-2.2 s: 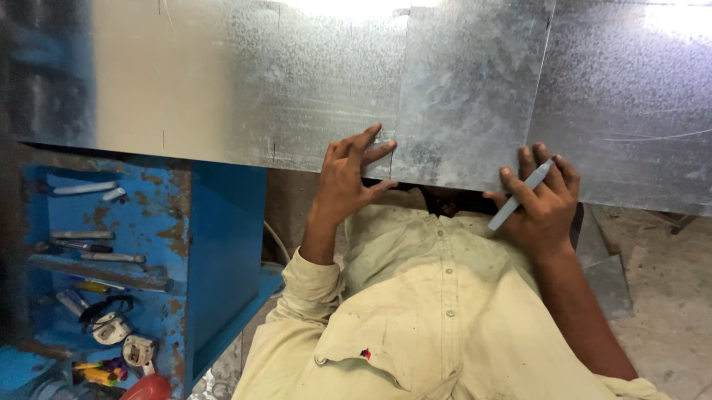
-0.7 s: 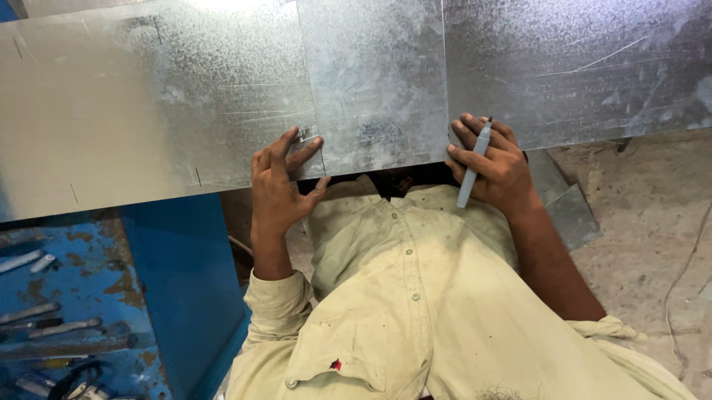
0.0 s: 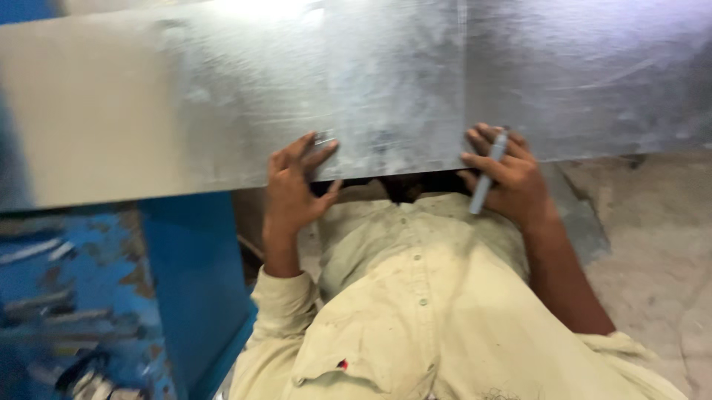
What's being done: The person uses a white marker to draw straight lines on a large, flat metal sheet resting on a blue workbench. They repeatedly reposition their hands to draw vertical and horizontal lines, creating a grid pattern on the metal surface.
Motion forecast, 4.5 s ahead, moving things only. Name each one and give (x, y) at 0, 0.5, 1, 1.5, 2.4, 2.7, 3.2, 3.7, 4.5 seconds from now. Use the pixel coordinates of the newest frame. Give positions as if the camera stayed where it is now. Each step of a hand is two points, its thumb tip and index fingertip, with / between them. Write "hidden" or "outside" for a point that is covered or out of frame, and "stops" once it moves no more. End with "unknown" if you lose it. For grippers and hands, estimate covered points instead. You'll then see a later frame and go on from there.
grey-white marker pen: (488, 172) (496, 169) outside (492, 5) (506, 17) (495, 125) (492, 159) (508, 163) hidden
small rectangular metal template plate: (397, 84) (388, 87) (384, 84) (379, 84) (386, 79) (383, 80) (382, 78) (383, 75) (389, 95)
long galvanized metal sheet: (356, 87) (356, 87) (356, 87) (356, 87) (356, 87) (356, 87) (356, 87) (356, 87) (294, 93)
left hand: (339, 181)/(317, 135) (338, 185)/(310, 133) (388, 147)/(379, 59) (393, 140)/(423, 53) (389, 113)/(427, 49) (387, 110)/(426, 46) (384, 112)/(425, 47) (394, 124)/(424, 57) (303, 173)/(317, 171)
right hand: (466, 171)/(468, 156) (462, 174)/(469, 151) outside outside outside/(487, 11) (474, 107)/(480, 105) (474, 139)/(480, 138) (486, 140)/(491, 140) (557, 62)/(559, 55)

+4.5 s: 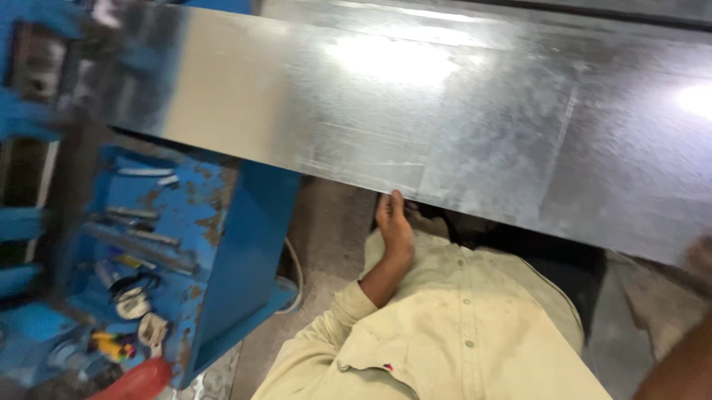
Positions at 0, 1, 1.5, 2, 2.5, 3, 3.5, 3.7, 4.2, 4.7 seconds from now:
grey-white marker pen: hidden (612, 215) (572, 219) (544, 223) (542, 216) (541, 218) (578, 229) (591, 237) (593, 243) (592, 248)
small rectangular metal template plate: (498, 147) (395, 121) (523, 139) (526, 138) (526, 136) (524, 135) (528, 134) (525, 134) (514, 135) (525, 136)
long galvanized metal sheet: (412, 120) (444, 121) stops
left hand: (394, 189)/(405, 192) (365, 117)/(321, 102) (457, 183)/(441, 141) (450, 218)/(450, 149) (446, 206)/(443, 142) (444, 206)/(443, 145) (441, 208)/(441, 146) (441, 208)/(439, 147) (439, 212)/(442, 159) (441, 211)/(442, 155)
right hand: (688, 166)/(692, 160) (585, 199)/(613, 179) (526, 226)/(560, 191) (515, 229)/(529, 199) (509, 220)/(526, 189) (507, 221)/(525, 191) (531, 229)/(557, 203) (553, 232)/(571, 212) (563, 235)/(568, 220) (567, 236)/(570, 225)

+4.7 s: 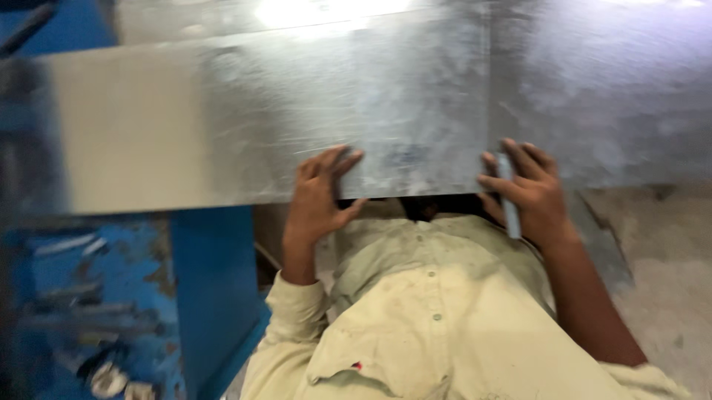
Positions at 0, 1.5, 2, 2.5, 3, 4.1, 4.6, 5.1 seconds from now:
grey-white marker pen: (508, 194) (514, 189) (513, 191) (515, 188) (517, 190) (505, 19) (492, 35) (494, 33)
small rectangular metal template plate: (423, 102) (422, 99) (422, 103) (422, 100) (427, 101) (391, 99) (394, 99) (397, 99)
left hand: (364, 200)/(345, 145) (369, 195)/(343, 145) (365, 195)/(345, 145) (365, 194)/(349, 146) (370, 193)/(353, 144) (410, 125)/(433, 60) (412, 120)/(442, 58) (413, 120)/(447, 58)
right hand: (485, 190)/(484, 178) (485, 189)/(490, 175) (486, 188)/(489, 178) (484, 186)/(490, 176) (492, 192)/(495, 176) (478, 9)/(483, 17) (473, 14)/(482, 22) (473, 12)/(478, 15)

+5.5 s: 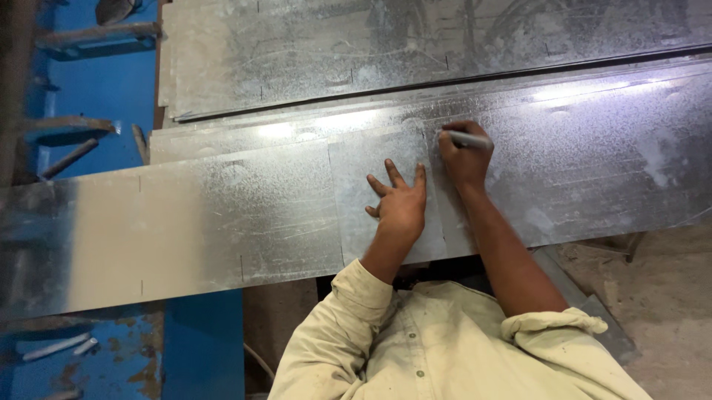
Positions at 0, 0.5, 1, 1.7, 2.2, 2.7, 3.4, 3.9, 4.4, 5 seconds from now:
grey-white marker pen: (465, 139) (456, 131) (454, 129) (488, 173) (483, 244) (480, 251) (547, 242) (562, 251) (547, 233) (484, 238)
small rectangular metal template plate: (387, 198) (387, 194) (387, 192) (388, 191) (386, 190) (387, 191) (371, 196) stops
long galvanized metal sheet: (362, 206) (362, 206) (362, 206) (362, 206) (362, 206) (362, 206) (312, 209) (280, 212) (371, 192) (350, 193)
left hand: (406, 210)/(421, 165) (408, 211)/(424, 163) (414, 205)/(426, 163) (409, 207)/(424, 163) (401, 210)/(423, 162) (402, 208)/(423, 163) (400, 265)/(391, 253) (302, 276)/(314, 277) (294, 262)/(307, 264) (218, 280)/(238, 291)
right hand: (445, 133)/(445, 130) (437, 126)/(441, 127) (436, 126)/(440, 128) (467, 166)/(470, 171) (462, 232)/(463, 226) (459, 236)/(462, 231) (510, 219)/(514, 206) (545, 224)/(529, 216) (536, 221)/(523, 211) (479, 247)/(465, 227)

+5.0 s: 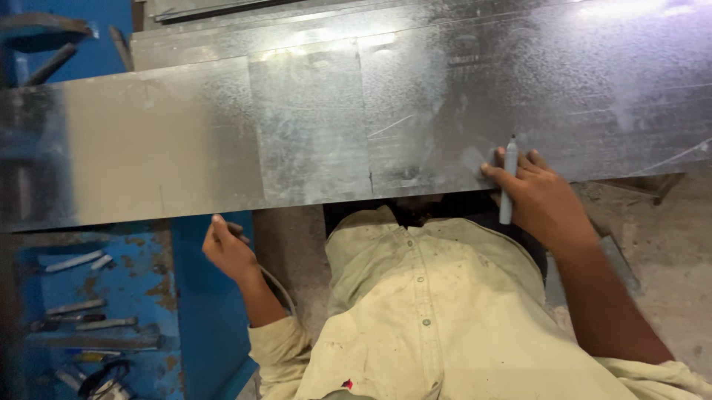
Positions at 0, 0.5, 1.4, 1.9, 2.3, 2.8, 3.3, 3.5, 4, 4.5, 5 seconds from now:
grey-white marker pen: (508, 181) (477, 175) (481, 181) (508, 189) (506, 191) (505, 191) (501, 187) (501, 186) (521, 191) (512, 189) (511, 190)
small rectangular metal template plate: (311, 124) (314, 126) (431, 116) (432, 116) (433, 115) (432, 115) (429, 114) (428, 113) (425, 114) (416, 113) (417, 111)
left hand: (215, 215)/(237, 226) (322, 123)/(277, 108) (377, 211)/(359, 157) (375, 209)/(355, 157) (377, 208)/(355, 157) (377, 206)/(357, 159) (377, 204)/(354, 158) (377, 203)/(354, 156) (372, 204)/(350, 153) stops
right hand: (501, 191)/(488, 167) (451, 183)/(452, 161) (457, 195)/(452, 166) (472, 200)/(482, 172) (474, 199)/(481, 174) (472, 198)/(482, 174) (469, 196)/(478, 172) (469, 194)/(478, 171) (490, 196)/(494, 176) (484, 192)/(485, 178) (484, 189)/(486, 184)

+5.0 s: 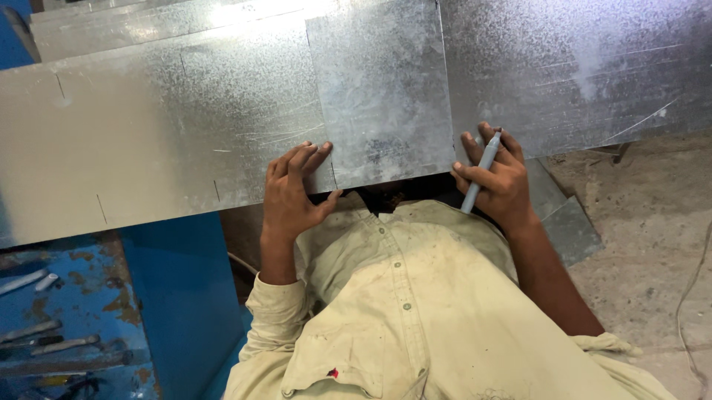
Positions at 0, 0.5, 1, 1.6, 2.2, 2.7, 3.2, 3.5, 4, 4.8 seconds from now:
grey-white marker pen: (482, 171) (485, 174) (488, 14) outside (470, 13) (492, 77) (496, 151) (493, 153) (493, 169) (557, 117)
long galvanized metal sheet: (334, 100) (334, 100) (334, 100) (334, 100) (334, 100) (334, 100) (334, 100) (334, 100) (334, 100) (304, 99)
left hand: (338, 188)/(311, 146) (341, 193)/(312, 141) (374, 147)/(369, 63) (386, 136)/(407, 50) (387, 132)/(407, 50) (386, 128)/(407, 49) (379, 121)/(413, 47) (378, 120)/(413, 48) (376, 116)/(412, 46) (298, 197)/(302, 197)
right hand: (455, 171)/(457, 166) (456, 177)/(462, 163) outside outside outside/(452, 6) (473, 64)/(473, 66) (478, 136)/(478, 135) (474, 135)/(479, 133) (475, 150)/(478, 148) unknown

